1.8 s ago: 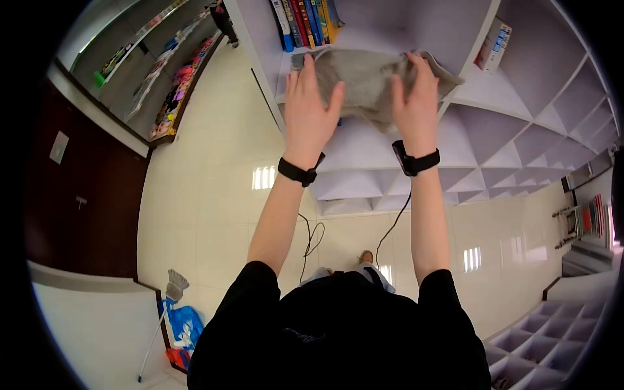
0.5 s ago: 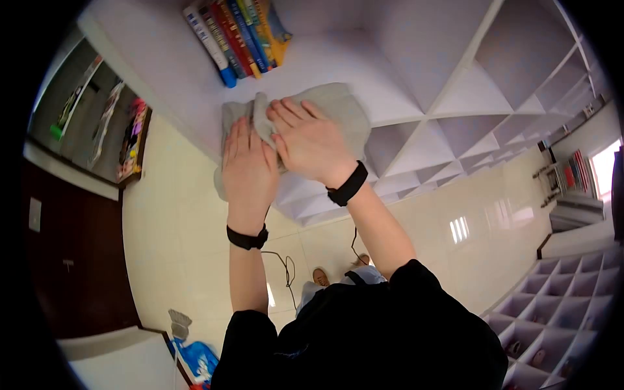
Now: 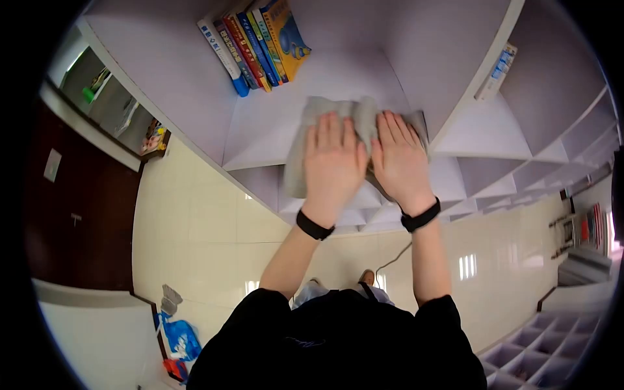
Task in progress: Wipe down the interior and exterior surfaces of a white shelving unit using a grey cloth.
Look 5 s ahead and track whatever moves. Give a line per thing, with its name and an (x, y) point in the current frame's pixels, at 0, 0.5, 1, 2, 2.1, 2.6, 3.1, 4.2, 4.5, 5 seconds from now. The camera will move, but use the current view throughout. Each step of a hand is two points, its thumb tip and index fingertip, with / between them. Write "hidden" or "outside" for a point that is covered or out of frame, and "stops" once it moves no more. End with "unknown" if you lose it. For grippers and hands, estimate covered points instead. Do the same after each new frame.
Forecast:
grey cloth: (357, 141) (322, 140) (297, 139) (349, 135) (359, 132) (287, 145) (332, 141) (423, 161) (438, 164) (492, 158)
left hand: (358, 143)/(347, 119) (300, 155)/(290, 124) (251, 148)/(252, 125) (331, 140)/(329, 118) (343, 140)/(342, 117) (265, 149)/(264, 129) (301, 146)/(300, 123) (401, 161)/(415, 137) (412, 166)/(428, 144) (473, 162)/(478, 140)
right hand: (374, 142)/(384, 117) (323, 151)/(341, 116) (276, 149)/(275, 125) (362, 140)/(357, 118) (374, 139)/(370, 117) (292, 146)/(290, 123) (337, 146)/(337, 123) (447, 173)/(449, 159) (469, 165)/(472, 162) (523, 150)/(524, 140)

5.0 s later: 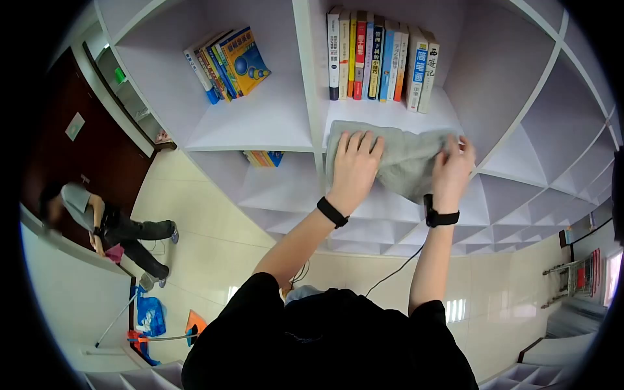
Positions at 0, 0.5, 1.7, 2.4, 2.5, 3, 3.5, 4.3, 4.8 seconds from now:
grey cloth: (400, 158) (394, 156) (386, 148) (387, 142) (388, 142) (437, 149) (420, 141) (391, 140) (450, 149)
left hand: (376, 162)/(378, 139) (376, 172)/(376, 137) (384, 158)/(368, 127) (385, 161)/(378, 121) (385, 162)/(379, 122) (433, 167)/(438, 134) (404, 148)/(410, 129) (370, 146)/(375, 126) (439, 155)/(446, 137)
right hand: (446, 151)/(446, 139) (401, 165)/(407, 141) (400, 154)/(406, 141) (393, 138)/(406, 124) (392, 139)/(407, 126) (447, 150)/(454, 139) (426, 148)/(434, 132) (393, 159)/(396, 130) (452, 162)/(457, 145)

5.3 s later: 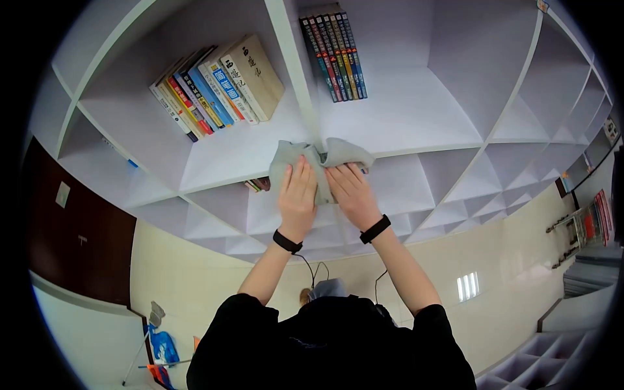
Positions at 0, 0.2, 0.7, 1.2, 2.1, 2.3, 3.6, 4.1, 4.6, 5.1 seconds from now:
grey cloth: (321, 170) (346, 163) (388, 147) (397, 145) (420, 140) (432, 138) (391, 136) (417, 135) (440, 135) (388, 140)
left hand: (310, 188)/(310, 166) (338, 189)/(338, 166) (395, 184)/(374, 134) (394, 181)/(372, 135) (401, 165)/(395, 129) (412, 154)/(418, 124) (356, 146)/(354, 124) (395, 143)/(393, 118) (430, 139)/(429, 118) (365, 146)/(368, 123)
right hand: (333, 189)/(326, 169) (359, 182)/(354, 161) (402, 173)/(409, 136) (404, 163)/(402, 127) (429, 148)/(424, 124) (449, 142)/(445, 120) (378, 144)/(375, 125) (419, 141)/(412, 121) (448, 133)/(443, 117) (385, 140)/(384, 123)

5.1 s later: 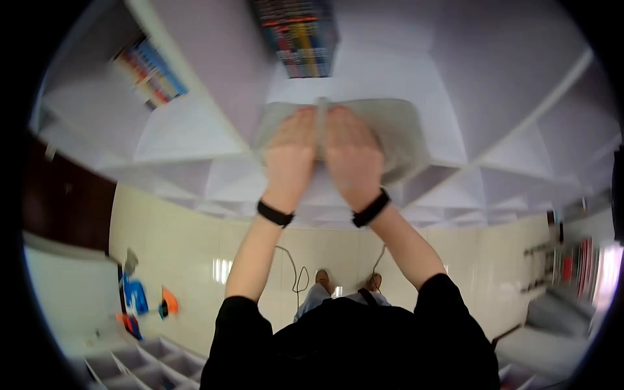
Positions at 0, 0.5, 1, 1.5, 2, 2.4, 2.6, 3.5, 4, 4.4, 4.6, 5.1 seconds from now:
grey cloth: (336, 136) (379, 140) (426, 144) (409, 156) (393, 147) (397, 149) (397, 154) (397, 152) (394, 144) (404, 124) (404, 107) (398, 82)
left hand: (307, 140)/(315, 112) (340, 140)/(349, 113) (399, 147)/(414, 119) (400, 164)/(389, 128) (383, 135)/(373, 107) (383, 135)/(369, 111) (382, 136)/(370, 111) (381, 134)/(370, 111) (378, 141)/(369, 118) (397, 110)/(395, 90) (393, 95)/(388, 79) (389, 76)/(381, 61)
right hand: (332, 137)/(335, 115) (368, 147)/(374, 123) (433, 148)/(438, 127) (415, 159)/(425, 130) (400, 137)/(403, 111) (408, 144)/(422, 128) (403, 168)/(419, 145) (416, 173)/(423, 151) (405, 133)/(434, 129) (405, 104)/(428, 91) (401, 95)/(426, 81) (396, 70)/(416, 59)

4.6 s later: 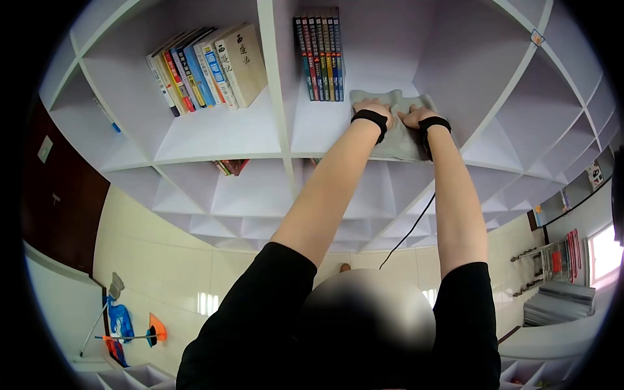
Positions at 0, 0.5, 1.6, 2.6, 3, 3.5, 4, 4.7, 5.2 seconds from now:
grey cloth: (398, 125) (391, 107) (403, 162) (463, 164) (470, 164) (485, 171) (496, 167) (485, 158) (483, 154)
left hand: (391, 115)/(385, 104) (385, 101)/(378, 90) (383, 179)/(386, 153) (450, 187)/(452, 162) (459, 188)/(461, 162) (482, 189)/(485, 161) (494, 172)/(489, 150) (481, 154)/(477, 139) (481, 149)/(477, 133)
right hand: (396, 115)/(413, 104) (390, 97)/(404, 88) (413, 169)/(429, 152) (475, 178)/(490, 163) (492, 172)/(499, 162) (509, 165)/(514, 157) (504, 157)/(511, 141) (491, 156)/(493, 143) (488, 148)/(489, 134)

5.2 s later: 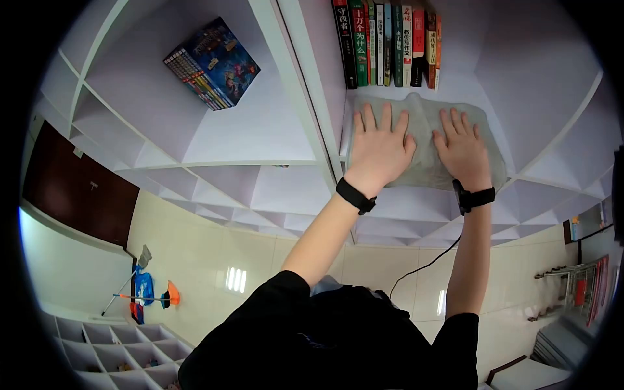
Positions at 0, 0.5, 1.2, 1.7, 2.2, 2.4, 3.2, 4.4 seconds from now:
grey cloth: (423, 142) (407, 136) (439, 148) (412, 148) (451, 142) (480, 150) (413, 138) (498, 174)
left hand: (407, 135)/(402, 110) (385, 154)/(378, 131) (418, 163)/(412, 132) (381, 171)/(399, 143) (415, 147)/(424, 127) (456, 153)/(464, 132) (379, 147)/(385, 124) (478, 174)/(495, 148)
right hand: (438, 133)/(445, 111) (395, 138)/(393, 116) (455, 142)/(465, 122) (415, 161)/(421, 133) (460, 157)/(464, 136) (490, 163)/(493, 144) (416, 154)/(415, 133) (515, 188)/(523, 182)

